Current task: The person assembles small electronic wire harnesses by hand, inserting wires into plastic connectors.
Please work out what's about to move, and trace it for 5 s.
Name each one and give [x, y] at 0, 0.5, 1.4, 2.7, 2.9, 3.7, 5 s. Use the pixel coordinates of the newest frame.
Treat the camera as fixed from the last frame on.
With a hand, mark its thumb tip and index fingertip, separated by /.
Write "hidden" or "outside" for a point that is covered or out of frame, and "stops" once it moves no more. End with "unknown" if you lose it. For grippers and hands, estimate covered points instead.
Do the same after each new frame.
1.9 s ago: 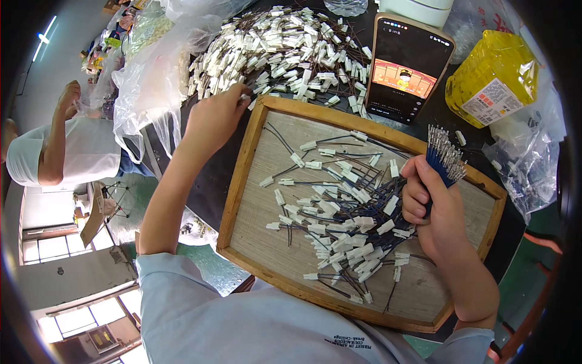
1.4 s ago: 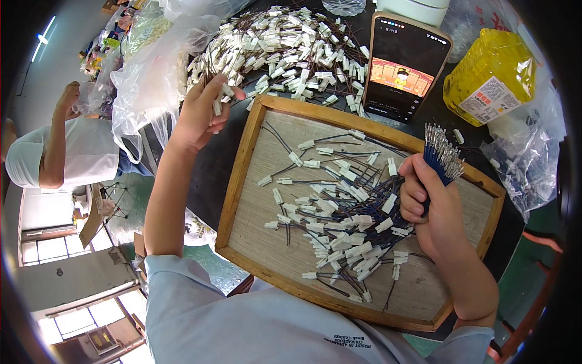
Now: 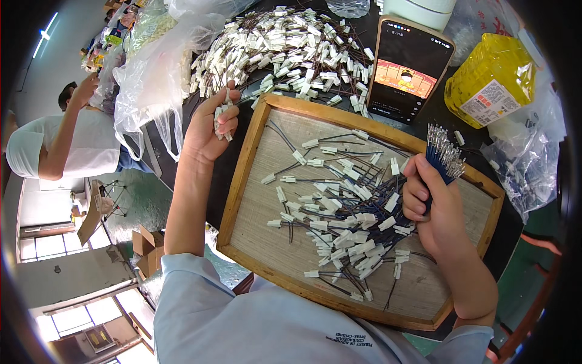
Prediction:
bundle of blue wires with metal terminals: [441, 162] [440, 162] [439, 161] [452, 164] [444, 192] [394, 243] [389, 238]
bunch of white connectors with brown wires: [223, 115] [232, 77] hidden [231, 91] [246, 87] [374, 170] [369, 173]
left hand: [223, 91]/[233, 85] [248, 77]/[248, 84] [253, 78]/[248, 69] [224, 70]/[236, 69] [244, 61]/[258, 59] [365, 120]/[394, 130] [359, 127]/[382, 140]

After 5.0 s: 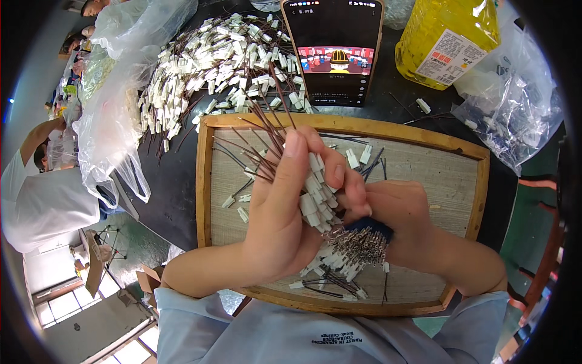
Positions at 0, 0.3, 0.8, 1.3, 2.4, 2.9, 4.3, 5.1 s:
bundle of blue wires with metal terminals: [362, 238] [375, 234] [400, 185] [422, 199] [425, 213] [392, 222] [432, 210] [405, 224]
bunch of white connectors with brown wires: [311, 182] [301, 164] [263, 133] [295, 168] [304, 176] [322, 187] [294, 195] [302, 216]
left hand: [287, 133]/[319, 139] [283, 111]/[318, 115] [247, 90]/[278, 105] [309, 151]/[315, 168] [321, 182]/[322, 183] [326, 204]/[334, 177] [293, 185]/[274, 229] [318, 222]/[300, 243]
right hand: [350, 231]/[355, 216] [345, 240]/[351, 221] [366, 187]/[360, 176] [367, 200]/[378, 188] [361, 204]/[369, 197] [351, 236]/[354, 200] [358, 218]/[363, 200] [352, 235]/[351, 212]

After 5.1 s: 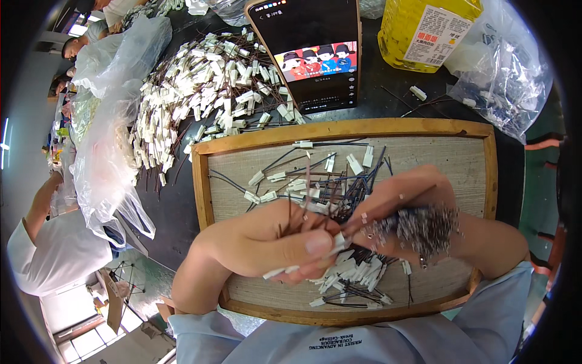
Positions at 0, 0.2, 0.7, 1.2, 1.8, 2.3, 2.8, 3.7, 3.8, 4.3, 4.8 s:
bundle of blue wires with metal terminals: [420, 227] [445, 175] [547, 155] hidden hidden hidden [522, 172] [418, 158] [420, 163] [426, 183] [429, 188]
bunch of white connectors with brown wires: [309, 238] [273, 209] [246, 165] [252, 162] [250, 163] [251, 165] [253, 163] [275, 173] [278, 176] [301, 191] [302, 191]
left hand: [326, 245]/[312, 265] [270, 185]/[295, 221] [237, 114]/[261, 133] [238, 117]/[257, 140] [238, 118]/[259, 141] [241, 124]/[261, 140] [243, 120]/[279, 125] [271, 133]/[294, 142] [274, 137]/[295, 147] [307, 175]/[320, 179] [312, 179]/[319, 175]
right hand: [366, 249]/[360, 225] [370, 197]/[376, 187] [538, 190]/[520, 257] unknown

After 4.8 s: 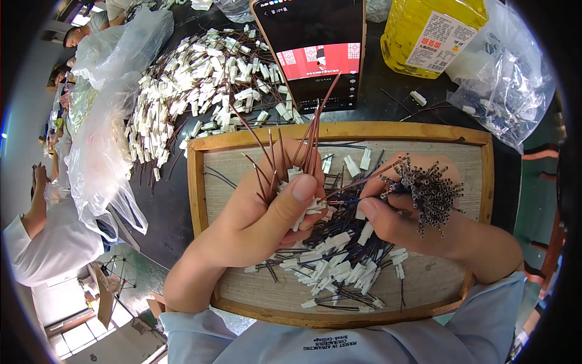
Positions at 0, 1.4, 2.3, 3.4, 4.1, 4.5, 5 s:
bundle of blue wires with metal terminals: [427, 193] [396, 202] [407, 173] [458, 154] [416, 186] [424, 195] [417, 212]
bunch of white connectors with brown wires: [300, 191] [245, 143] [321, 212] [258, 167] [281, 176] [280, 181] [317, 227]
left hand: [311, 179]/[318, 175] [254, 132]/[279, 134] [310, 201]/[341, 141] [278, 150]/[274, 135] [281, 148]/[305, 163] [299, 176]/[315, 190] [343, 214]/[353, 173]
right hand: [366, 209]/[377, 200] [358, 223]/[354, 192] [359, 208]/[359, 191] [396, 167]/[399, 156] [362, 203]/[366, 188] [363, 207]/[364, 198] [357, 227]/[358, 205]

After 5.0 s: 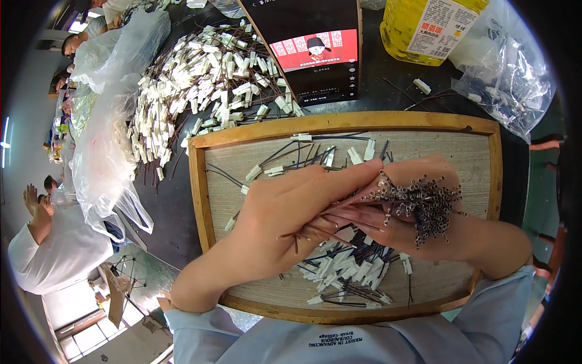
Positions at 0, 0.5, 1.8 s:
bundle of blue wires with metal terminals: [423, 206] [444, 171] [421, 168]
bunch of white connectors with brown wires: [318, 223] [262, 180] [274, 161]
left hand: [345, 209]/[355, 166] [297, 170]/[317, 158] [263, 132]/[298, 136]
right hand: [360, 222]/[362, 198] [375, 182]/[382, 171] [371, 182]/[369, 167]

